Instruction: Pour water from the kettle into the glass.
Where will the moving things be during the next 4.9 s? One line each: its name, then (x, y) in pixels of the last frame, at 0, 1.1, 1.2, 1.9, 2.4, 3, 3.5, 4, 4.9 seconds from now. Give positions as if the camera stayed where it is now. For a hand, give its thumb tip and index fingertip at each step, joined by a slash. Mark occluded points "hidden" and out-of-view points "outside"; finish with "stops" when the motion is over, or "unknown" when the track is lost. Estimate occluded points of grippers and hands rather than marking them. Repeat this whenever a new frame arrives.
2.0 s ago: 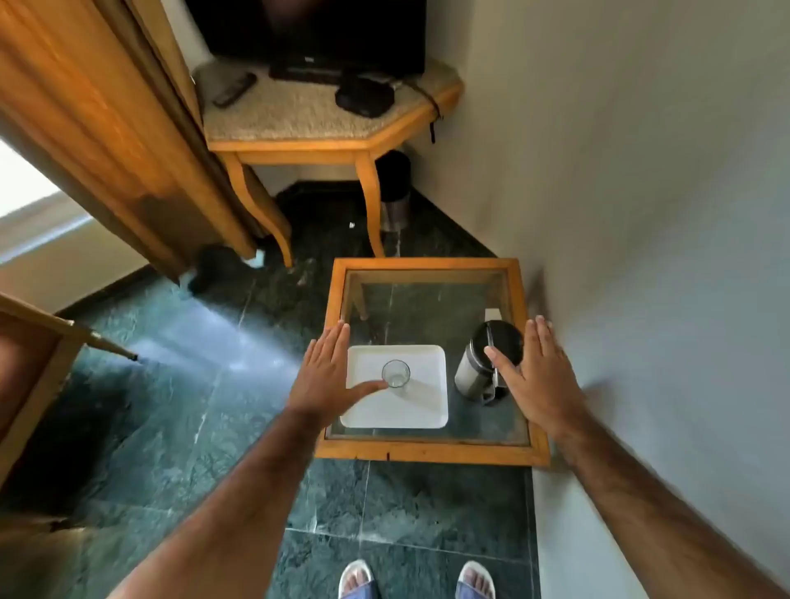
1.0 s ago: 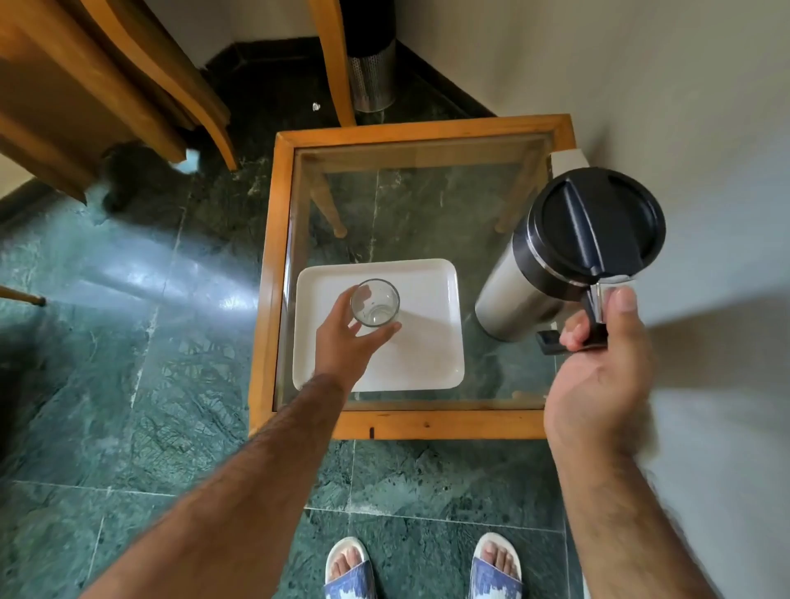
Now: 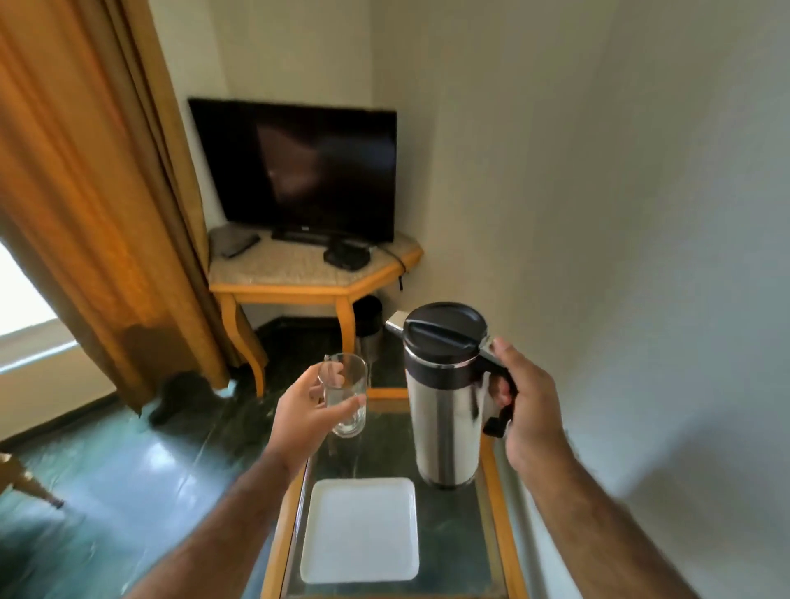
clear drinking glass: (346, 394) (271, 272) (259, 279) (270, 303) (250, 301) (259, 296) (260, 294) (259, 290) (253, 290)
steel kettle with black lid and handle: (446, 395) (480, 206) (493, 215) (484, 160) (457, 133) (455, 146) (455, 141) (454, 154) (447, 168)
left hand: (362, 403)/(349, 377) (322, 268)/(292, 230) (314, 274)/(281, 234) (312, 298)/(290, 269) (295, 300)/(270, 266) (300, 293)/(278, 264) (299, 295)/(280, 265) (300, 295)/(280, 261) (294, 294)/(270, 256)
right hand: (496, 344)/(497, 387) outside outside outside outside outside outside (247, 6)/outside (247, 21)/(317, 1)

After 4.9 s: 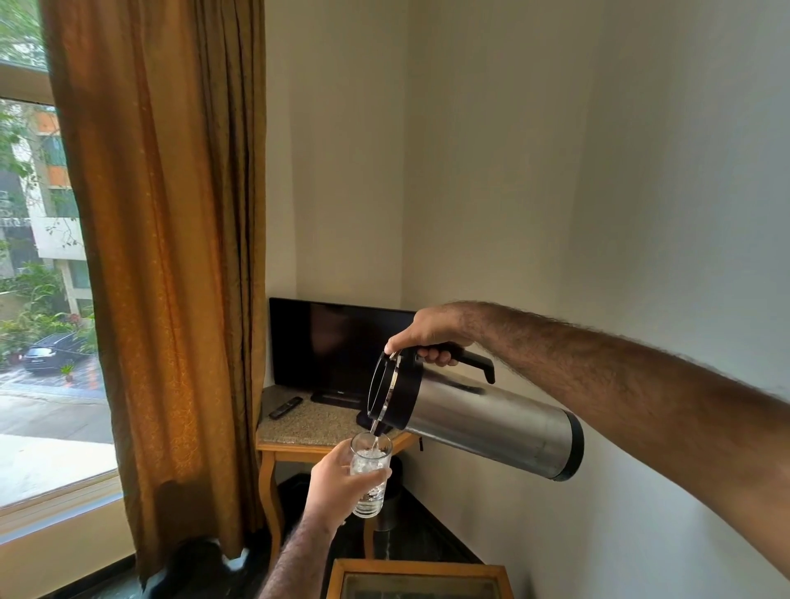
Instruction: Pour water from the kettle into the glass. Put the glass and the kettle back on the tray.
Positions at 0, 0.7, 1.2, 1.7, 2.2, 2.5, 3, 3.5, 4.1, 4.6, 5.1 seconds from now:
clear drinking glass: (369, 475) (370, 476) (372, 477) (369, 478) (367, 478) (370, 475) (380, 535) outside outside outside outside
steel kettle with black lid and handle: (476, 419) (480, 419) (477, 419) (474, 420) (466, 431) (461, 458) (477, 526) (487, 589) outside outside outside
left hand: (389, 477)/(375, 452) (391, 479)/(374, 452) (394, 479)/(377, 454) (390, 481)/(372, 454) (388, 479)/(370, 455) (390, 480)/(363, 450) (400, 550)/(378, 519) outside outside outside outside
right hand: (387, 352)/(420, 351) (391, 353)/(423, 352) (388, 354)/(419, 352) (385, 355)/(416, 354) (391, 356)/(422, 361) (413, 365)/(443, 392) (493, 459)/(489, 477) (512, 576)/(500, 581) outside outside outside

